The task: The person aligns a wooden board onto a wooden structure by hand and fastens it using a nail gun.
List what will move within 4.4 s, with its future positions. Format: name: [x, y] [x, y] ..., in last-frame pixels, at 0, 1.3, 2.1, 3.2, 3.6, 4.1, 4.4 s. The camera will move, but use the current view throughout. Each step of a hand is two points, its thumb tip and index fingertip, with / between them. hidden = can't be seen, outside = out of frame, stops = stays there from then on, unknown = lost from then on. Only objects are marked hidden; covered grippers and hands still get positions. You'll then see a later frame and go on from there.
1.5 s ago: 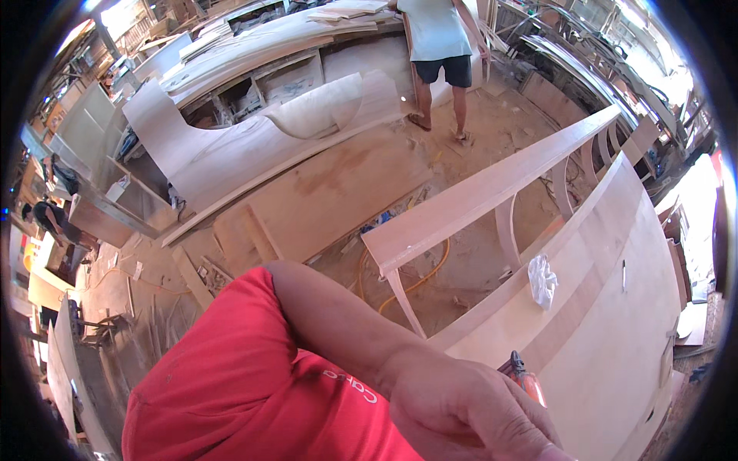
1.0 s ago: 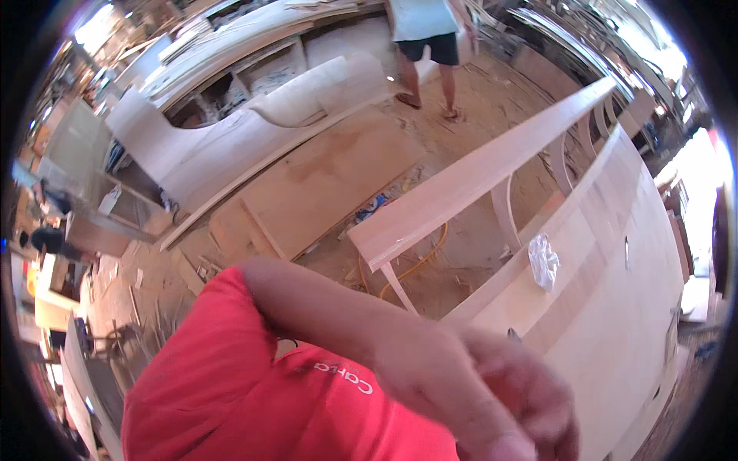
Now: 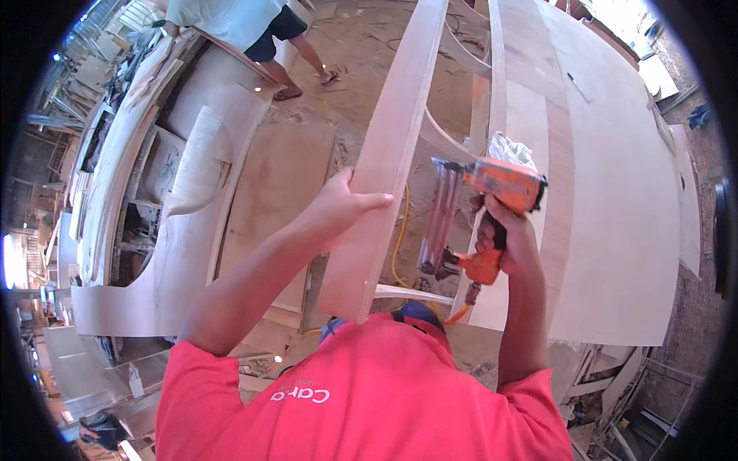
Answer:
orange pneumatic nail gun: [490, 198] [470, 148] [462, 179] [463, 170] [463, 170] [453, 202] [455, 207]
left hand: [393, 196]/[378, 180] [385, 195]/[372, 182] [377, 208]/[365, 206] [372, 213]/[362, 208] [372, 212]/[362, 208] [370, 220]/[358, 218] [372, 223]/[360, 218]
right hand: [490, 196]/[479, 204] [468, 142]/[460, 155] [461, 178]/[448, 188] [463, 164]/[450, 180] [459, 168]/[450, 177] [449, 209]/[438, 215] [449, 213]/[437, 219]

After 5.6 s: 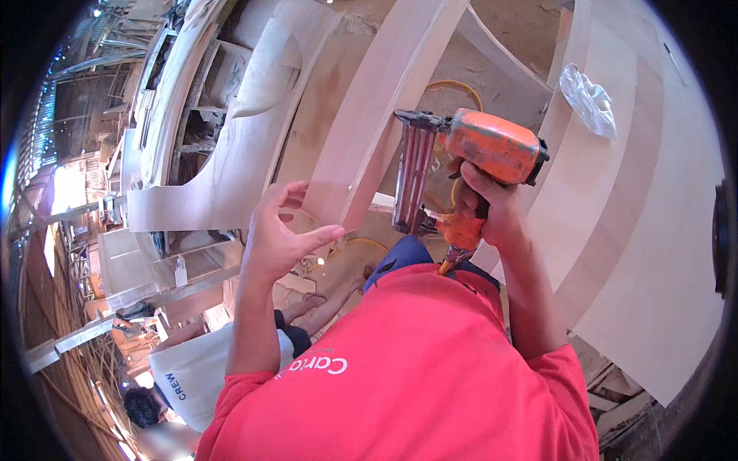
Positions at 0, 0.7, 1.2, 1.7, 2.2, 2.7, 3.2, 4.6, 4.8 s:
orange pneumatic nail gun: [479, 157] [472, 185] [466, 191] [469, 187] [459, 200] [457, 199] [458, 203] [478, 211] [510, 257]
left hand: [339, 232]/[308, 185] [345, 231]/[314, 192] [342, 224]/[313, 190] [348, 214]/[318, 183] [353, 206]/[320, 176] [353, 202]/[321, 172] [356, 198]/[323, 169] [337, 178]/[314, 156] [336, 190]/[318, 177]
right hand: [461, 168]/[455, 167] [450, 201]/[450, 194] [446, 203]/[444, 201] [449, 197]/[448, 195] [444, 212]/[438, 210] [440, 214]/[437, 213] [441, 217]/[437, 214] [456, 235]/[460, 221] [494, 275]/[509, 247]

